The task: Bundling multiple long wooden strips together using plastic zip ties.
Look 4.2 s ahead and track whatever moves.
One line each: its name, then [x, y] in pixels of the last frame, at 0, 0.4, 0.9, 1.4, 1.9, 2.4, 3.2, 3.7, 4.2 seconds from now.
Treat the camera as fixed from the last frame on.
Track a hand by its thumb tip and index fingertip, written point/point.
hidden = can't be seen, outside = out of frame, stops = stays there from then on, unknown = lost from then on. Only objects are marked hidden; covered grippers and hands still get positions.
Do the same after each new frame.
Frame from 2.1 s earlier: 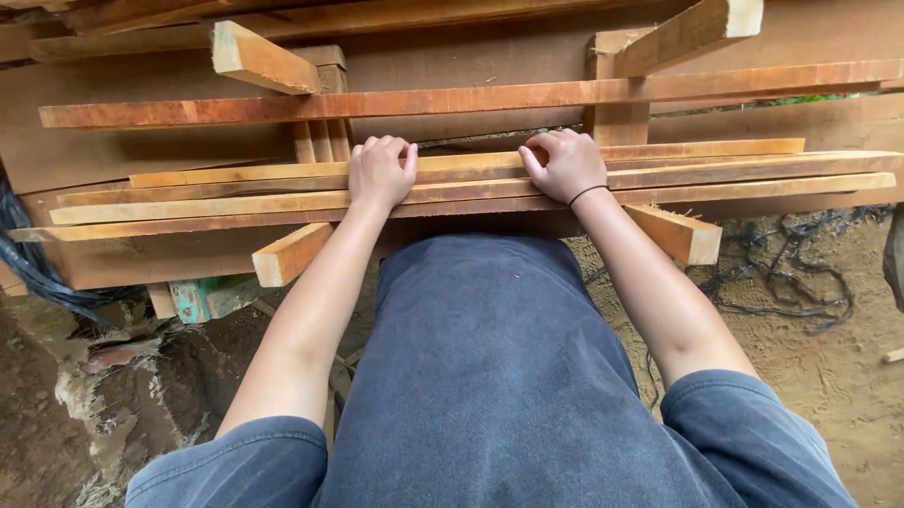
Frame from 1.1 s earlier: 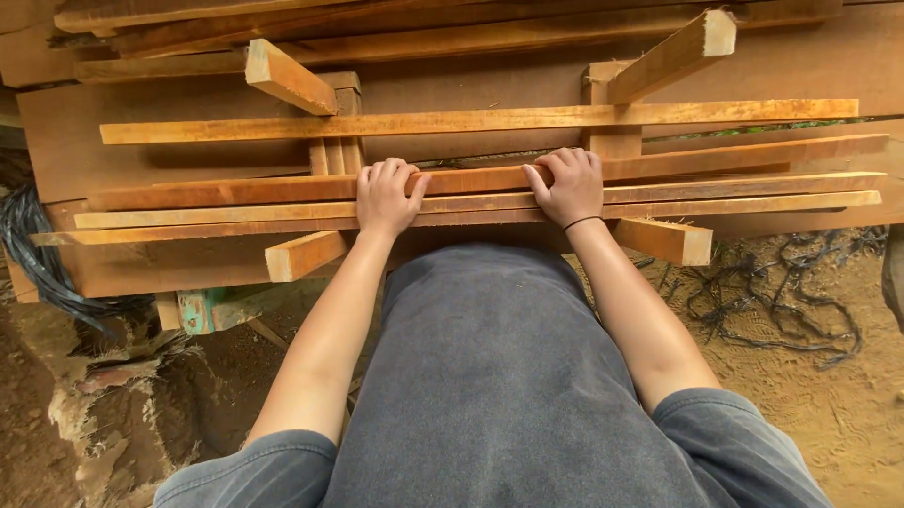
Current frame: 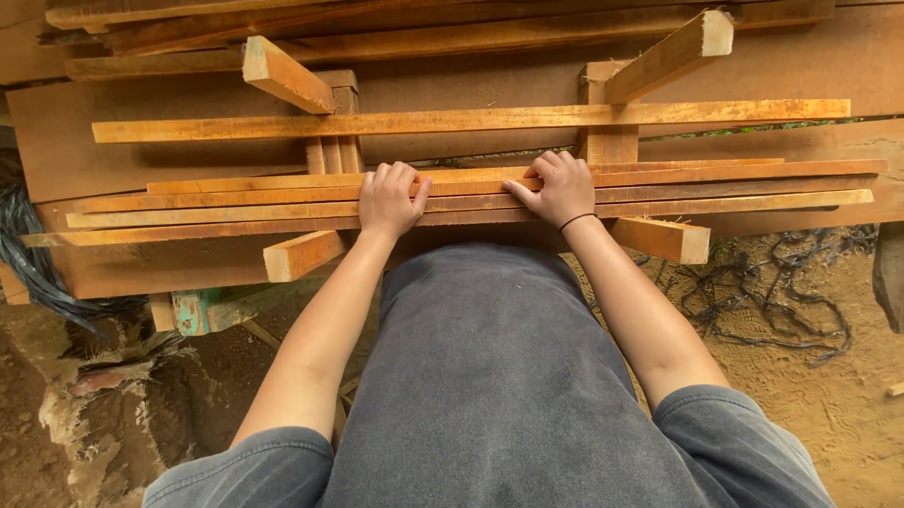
left hand: [428, 182]/[413, 185] [437, 194]/[420, 180] [440, 175]/[420, 164] [441, 198]/[429, 175] [434, 190]/[432, 169] [435, 184]/[429, 173] [445, 183]/[423, 170] [436, 188]/[432, 188] [436, 177]/[426, 166]
right hand: [508, 184]/[532, 179] [506, 184]/[520, 170] [513, 179]/[525, 156] [501, 193]/[515, 169] [502, 183]/[505, 161] [500, 174]/[504, 166] [488, 190]/[510, 163] [499, 197]/[501, 175] [506, 161]/[507, 156]

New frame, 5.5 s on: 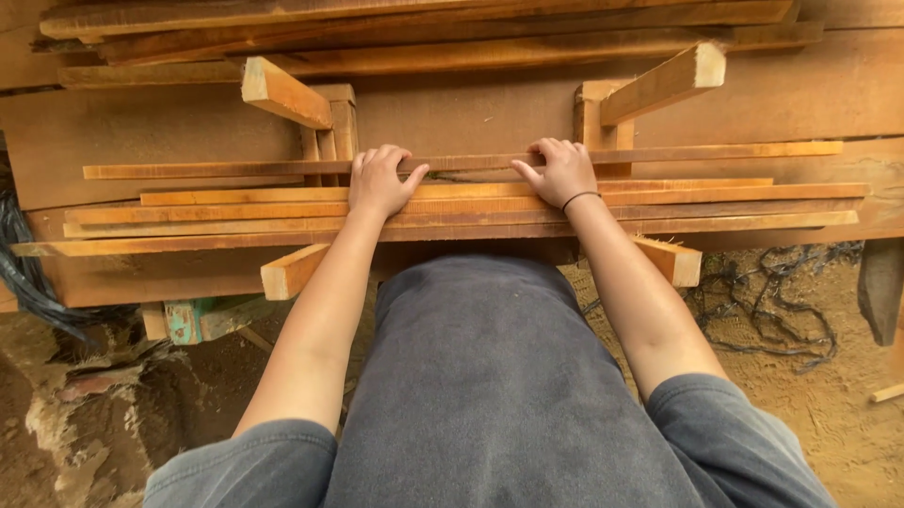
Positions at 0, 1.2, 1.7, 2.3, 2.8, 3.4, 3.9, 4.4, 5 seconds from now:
yellow-orange wooden strip: [466, 162] [464, 175] [465, 182] [465, 178] hidden hidden hidden hidden hidden
bundle of long wooden strips: [460, 214] [460, 214] [459, 206] [459, 200] [472, 193] [468, 126] [470, 119] [442, 116] [447, 152]
left hand: [423, 171]/[407, 160] [409, 159]/[398, 167] [416, 181]/[409, 176] [352, 202]/[373, 221] [356, 163]/[378, 205] [379, 106]/[370, 140] [440, 113]/[435, 154] [420, 93]/[429, 143] [411, 149]/[428, 173]
right hand: [517, 167]/[531, 154] [517, 166]/[534, 163] [517, 186]/[525, 169] [558, 221]/[549, 228] [580, 176]/[556, 202] [578, 110]/[570, 138] [462, 77]/[511, 98] [467, 137]/[502, 103] [481, 188]/[498, 118]

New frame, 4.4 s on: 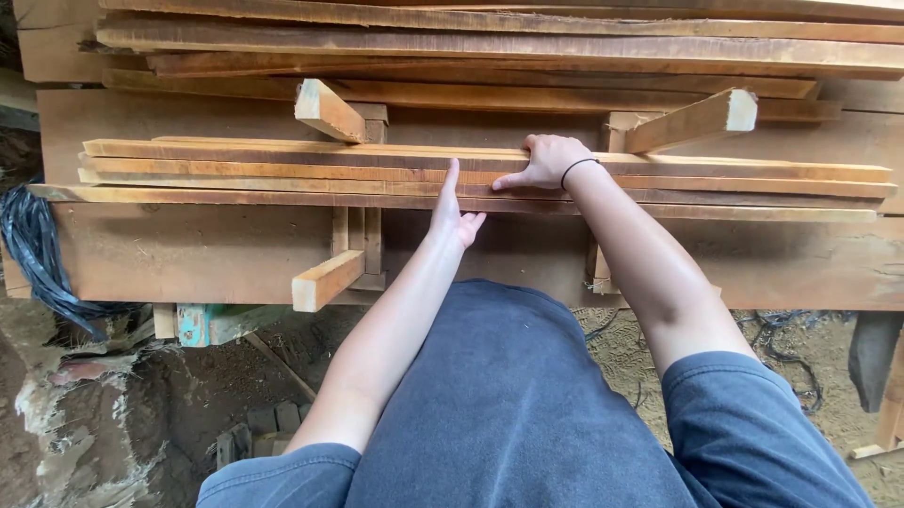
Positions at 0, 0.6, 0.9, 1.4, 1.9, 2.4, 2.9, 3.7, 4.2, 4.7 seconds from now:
bundle of long wooden strips: [477, 178] [477, 206] [471, 215] [474, 207] [471, 203] [475, 196] [473, 192] [468, 207] [471, 192] [464, 189]
left hand: [455, 150]/[452, 188] [442, 203]/[450, 217] [440, 209]/[449, 218] [441, 188]/[446, 219] [407, 164]/[447, 212] [441, 189]/[445, 220] [458, 188]/[450, 200] [414, 195]/[421, 204] [426, 172]/[430, 188] [414, 172]/[434, 174]
right hand: [494, 191]/[527, 157] [502, 240]/[523, 173] [510, 245]/[520, 188] [505, 237]/[515, 174] [489, 240]/[495, 168] [506, 234]/[491, 175] [508, 229]/[500, 162] [507, 242]/[497, 173] [498, 219]/[486, 162] [477, 214]/[486, 156]

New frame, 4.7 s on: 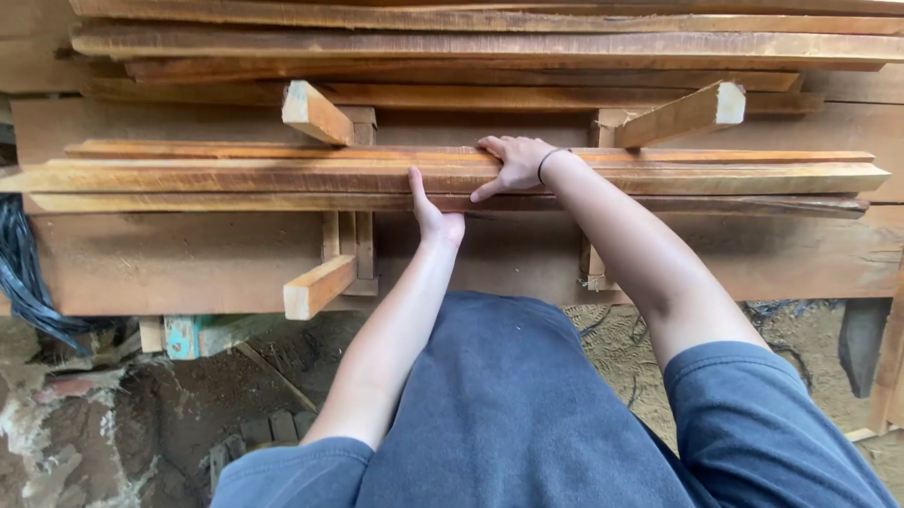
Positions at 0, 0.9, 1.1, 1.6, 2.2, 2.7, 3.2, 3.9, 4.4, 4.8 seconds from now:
bundle of long wooden strips: [459, 178] [464, 178] [470, 173] [480, 168] [489, 195] stops
wooden strip with dark edge: hidden hidden hidden [482, 174] [488, 201] [479, 244] [481, 260] [478, 256] [479, 246] [480, 258]
left hand: [408, 162]/[428, 166] [415, 147]/[434, 165] [433, 143]/[442, 166] [435, 219]/[425, 169] [423, 215]/[430, 191] [422, 259]/[420, 239] [432, 261]/[418, 257] [429, 252]/[415, 241] [431, 256]/[416, 239] [436, 256]/[418, 254]
right hand: [473, 203]/[479, 146] [494, 210]/[487, 162] [495, 206]/[485, 148] [528, 213]/[547, 169] [551, 212]/[544, 185] [527, 252]/[535, 232] [521, 257]/[526, 252] [521, 269]/[543, 248] [531, 255]/[542, 238] [520, 268]/[536, 250]

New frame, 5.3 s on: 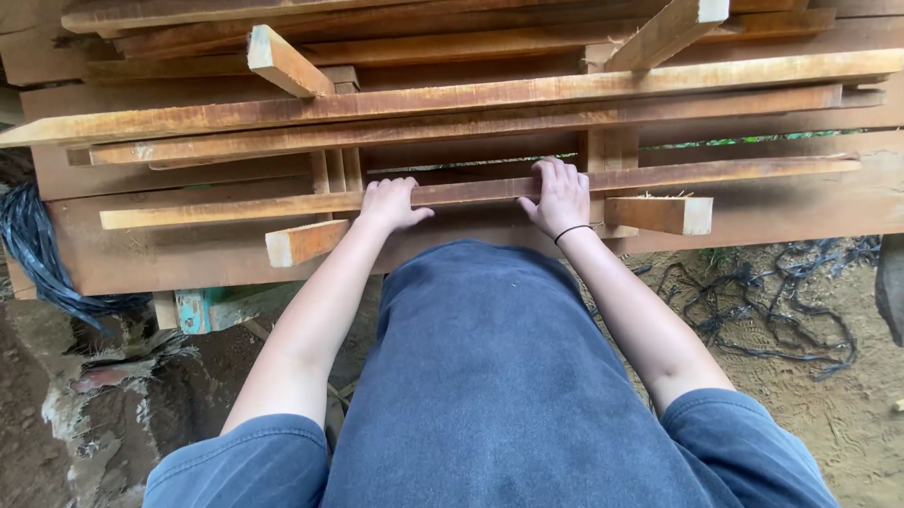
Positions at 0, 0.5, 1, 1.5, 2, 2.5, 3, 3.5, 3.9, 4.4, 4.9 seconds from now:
shorter orange wooden strip: [469, 123] [469, 123] [469, 123] [469, 123] [469, 123] [469, 123] [469, 123] [469, 123] [467, 124] [472, 177] [474, 176]
left hand: [429, 214]/[413, 191] [436, 196]/[416, 200] [447, 189]/[429, 215] [450, 185]/[426, 200] [435, 178]/[424, 201] [435, 207]/[426, 197] [433, 192]/[415, 205] [407, 156]/[398, 121] [397, 153]/[394, 123] [416, 183]/[402, 176] [413, 164]/[402, 180]
right hand: [523, 204]/[537, 169] [518, 202]/[527, 179] [515, 208]/[525, 183] [519, 200]/[529, 175] [507, 190]/[522, 178] [516, 207]/[520, 185] [507, 186]/[523, 193] [524, 142]/[538, 107] [531, 137]/[539, 102] [525, 177]/[540, 160] [523, 156]/[535, 165]

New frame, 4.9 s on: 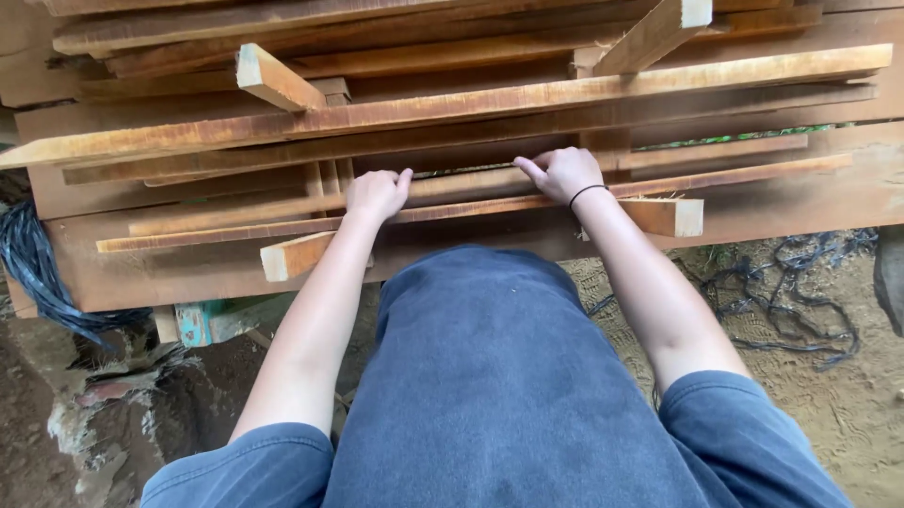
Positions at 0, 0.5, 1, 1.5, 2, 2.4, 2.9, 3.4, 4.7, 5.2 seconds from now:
shorter orange wooden strip: [469, 185] [466, 181] [469, 206] [460, 203] [463, 202] stops
brown wooden strip: [470, 133] [470, 133] [470, 133] [470, 133] [470, 133] [470, 133] [470, 133] [470, 133] [474, 171] [470, 162]
left hand: [407, 173]/[396, 189] [412, 181]/[395, 177] [410, 194]/[399, 212] [413, 192]/[401, 208] [412, 192]/[400, 209] [410, 192]/[402, 211] [410, 188]/[403, 188] [393, 186]/[390, 153] [414, 180]/[396, 164] [408, 160]/[397, 167]
right hand: [518, 162]/[532, 169] [514, 167]/[533, 161] [517, 189]/[532, 193] [510, 193]/[527, 191] [508, 197]/[528, 192] [509, 198]/[531, 192] [515, 183]/[527, 177] [525, 167]/[540, 130] [523, 168]/[538, 148] [515, 154]/[533, 147]

